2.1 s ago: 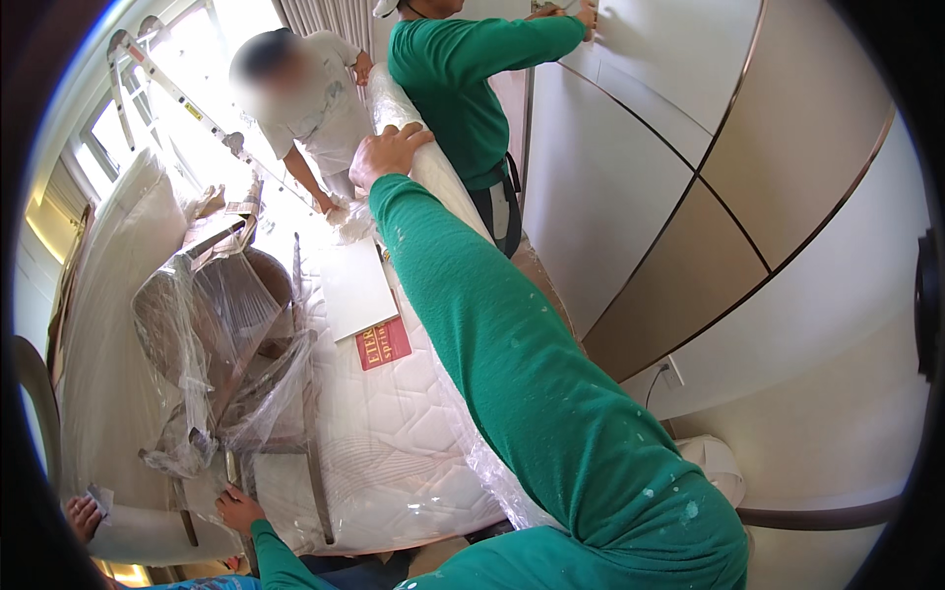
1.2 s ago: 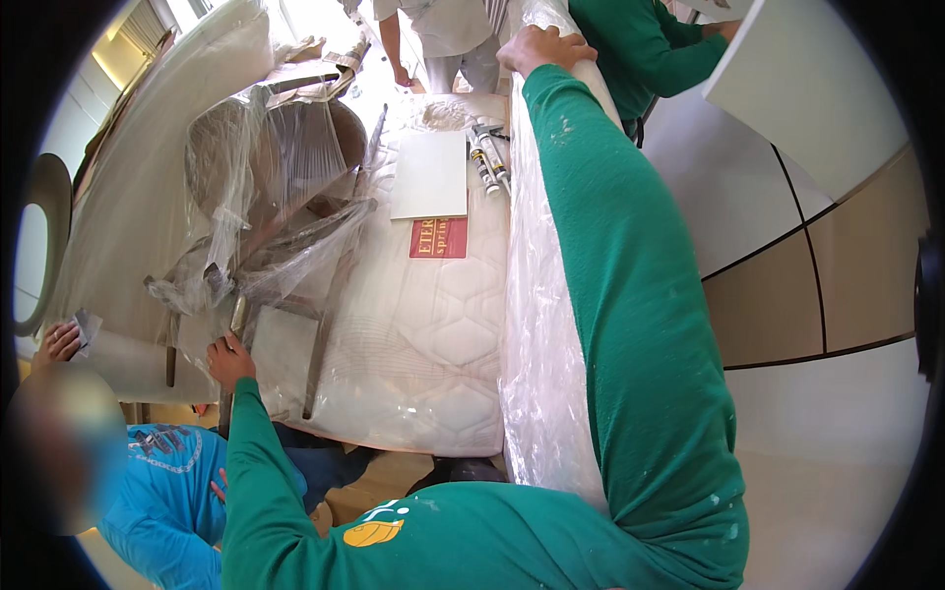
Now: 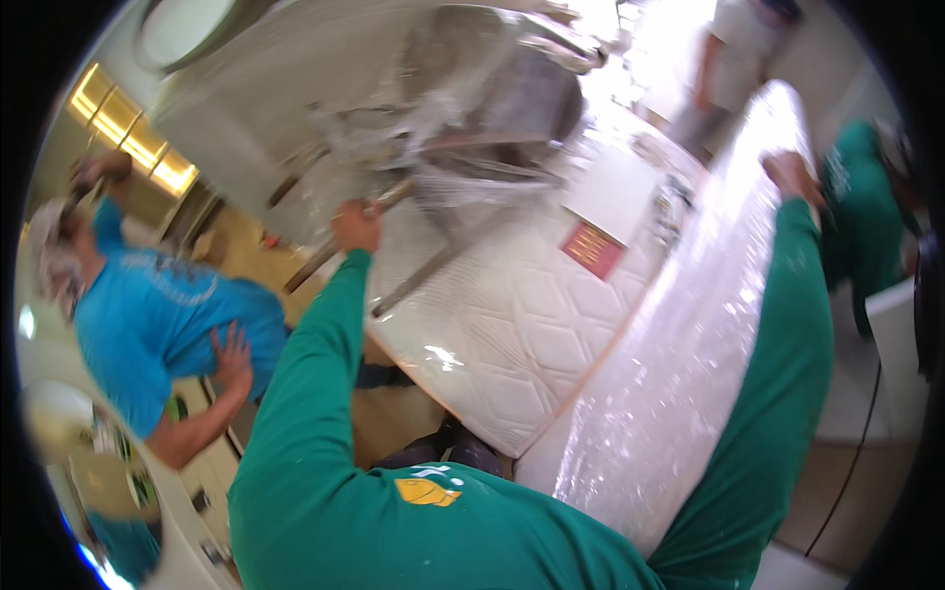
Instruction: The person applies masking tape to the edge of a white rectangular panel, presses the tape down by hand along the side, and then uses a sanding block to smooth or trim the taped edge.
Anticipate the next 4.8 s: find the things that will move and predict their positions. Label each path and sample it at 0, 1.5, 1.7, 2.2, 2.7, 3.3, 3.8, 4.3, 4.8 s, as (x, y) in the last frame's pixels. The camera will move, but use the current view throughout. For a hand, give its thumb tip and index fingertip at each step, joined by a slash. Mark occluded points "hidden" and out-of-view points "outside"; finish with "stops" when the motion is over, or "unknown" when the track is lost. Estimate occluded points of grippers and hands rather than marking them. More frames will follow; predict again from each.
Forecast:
left hand: (378, 202)/(366, 206) (402, 482)/(409, 476) (393, 481)/(401, 477) (405, 466)/(410, 462) (436, 365)/(439, 362) (488, 193)/(487, 189) (484, 212)/(488, 199) (484, 191)/(481, 181) (474, 170)/(470, 164)
right hand: (772, 161)/(785, 160) (777, 160)/(797, 175) (782, 170)/(806, 179) (768, 184)/(797, 175) (782, 217)/(799, 190) (779, 234)/(805, 198) (785, 239)/(810, 202) (778, 206)/(806, 184) (600, 235)/(598, 243)

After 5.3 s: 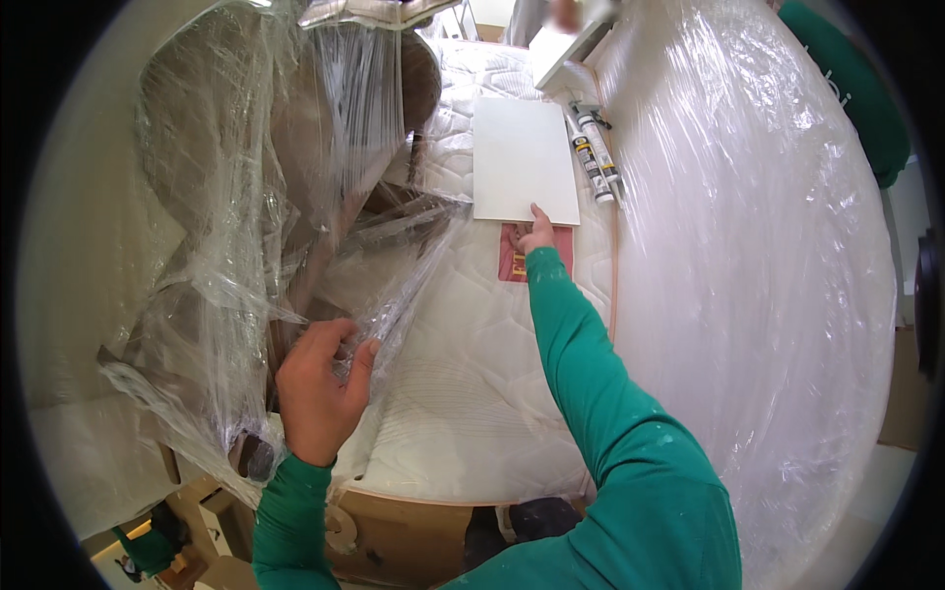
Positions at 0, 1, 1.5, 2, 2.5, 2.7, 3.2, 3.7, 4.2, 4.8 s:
white rectangular panel: (524, 161) (583, 290) (606, 371) (589, 468) outside outside outside outside outside (476, 548)
left hand: (367, 347)/(349, 336) (362, 320)/(343, 311) (368, 297)/(365, 288) (369, 475)/(460, 408) outside/(412, 557) outside/(415, 580) (415, 580)/(402, 550) (430, 562)/(420, 534) (436, 554)/(425, 522) (470, 516)/(458, 480)
right hand: (529, 199)/(526, 205) (601, 340)/(596, 322) (632, 410)/(624, 384) (667, 493)/(654, 445) (640, 513)/(622, 461) (609, 500)/(590, 459) (576, 420)/(577, 385) (367, 65)/outside (705, 295)/(719, 222) (572, 481)/(572, 472)

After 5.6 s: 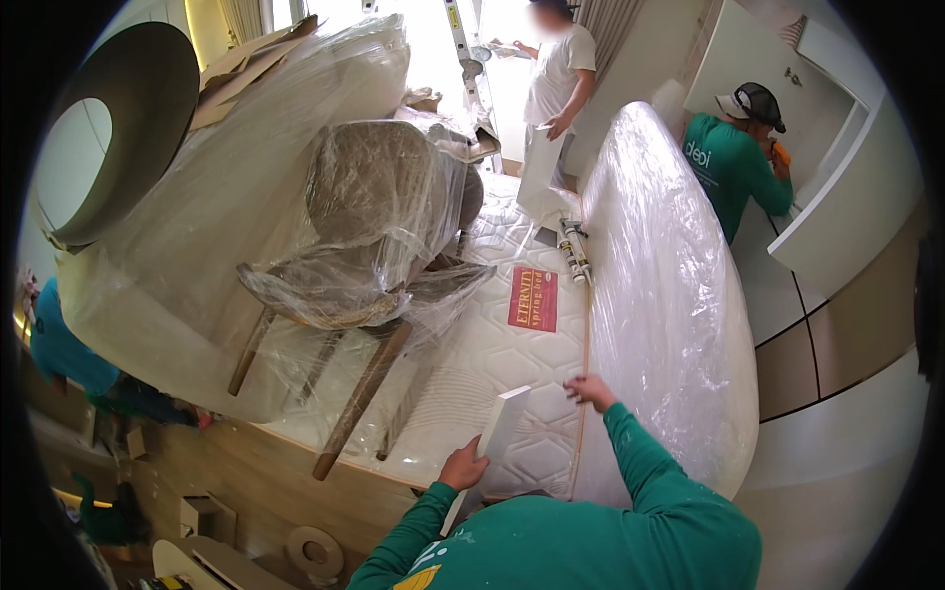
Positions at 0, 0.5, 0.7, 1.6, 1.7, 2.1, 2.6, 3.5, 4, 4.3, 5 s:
white rectangular panel: (495, 447) (464, 450) (451, 449) (452, 476) (450, 490) (435, 514) (388, 562) outside (361, 563) (367, 565) (375, 533)
roll of masking tape: hidden hidden (534, 145) (534, 145) (528, 356) (516, 385) (447, 515) (346, 521) hidden hidden hidden
left hand: (489, 458)/(482, 434) (453, 461)/(443, 441) (442, 467)/(434, 448) (444, 508)/(435, 497) (445, 517)/(434, 506) (434, 542)/(423, 535) (396, 587)/(383, 577) outside outside outside outside/(416, 580)
right hand: (568, 382)/(567, 385) (559, 250)/(566, 238) (559, 252)/(574, 247) (528, 386)/(535, 364) (528, 385)/(527, 364) (516, 393)/(521, 386) (471, 496)/(473, 489) (347, 534)/(345, 533) (351, 507)/(353, 506) (348, 504)/(352, 502) (360, 504)/(360, 501)

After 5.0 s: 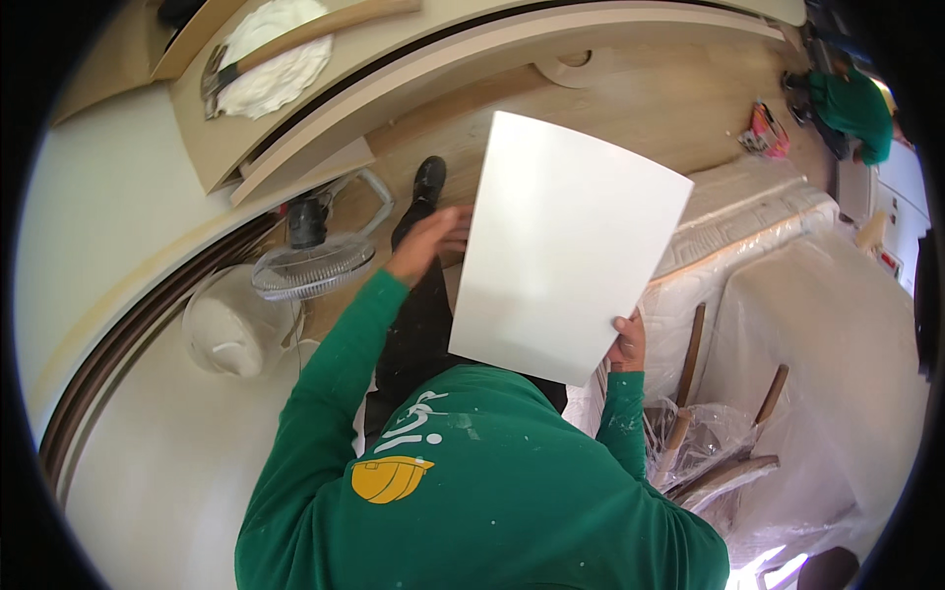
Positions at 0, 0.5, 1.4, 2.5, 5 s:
white rectangular panel: (565, 246) (559, 253) (550, 259) (541, 308) (485, 329)
left hand: (445, 211)/(465, 209) (375, 376)/(378, 381) (374, 366)/(383, 367) (473, 277)/(477, 262) (353, 339)/(347, 313)
right hand: (614, 321)/(609, 291) (610, 320)/(604, 294) (594, 319)/(591, 288) (587, 337)/(584, 297) (536, 347)/(532, 303)

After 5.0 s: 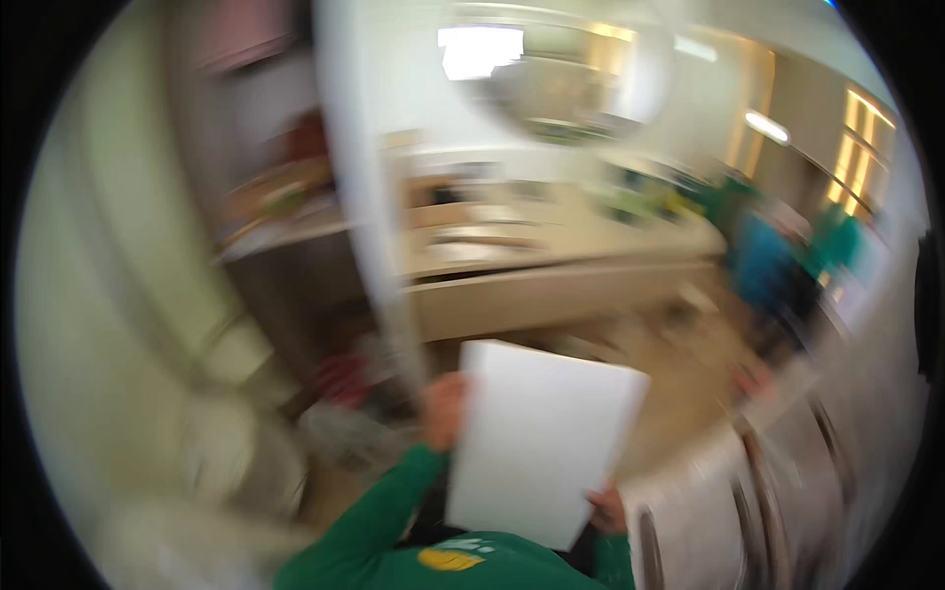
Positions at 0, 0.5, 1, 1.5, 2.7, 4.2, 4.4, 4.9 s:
roll of masking tape: hidden hidden (615, 492) (612, 491) (667, 365) (673, 378) (671, 373) (631, 333)
left hand: (441, 377)/(440, 375) (493, 391)/(494, 381) (464, 400)/(483, 407) (472, 399)/(492, 402) (470, 405)/(489, 403) (485, 368)/(503, 360) (478, 361)/(500, 354) (484, 354)/(504, 346)
right hand: (585, 498)/(578, 467) (608, 495)/(602, 464) (597, 502)/(593, 473) (594, 503)/(589, 479) (635, 384)/(632, 375) (641, 404)/(637, 396) (639, 401)/(638, 391) (616, 374)/(622, 349)

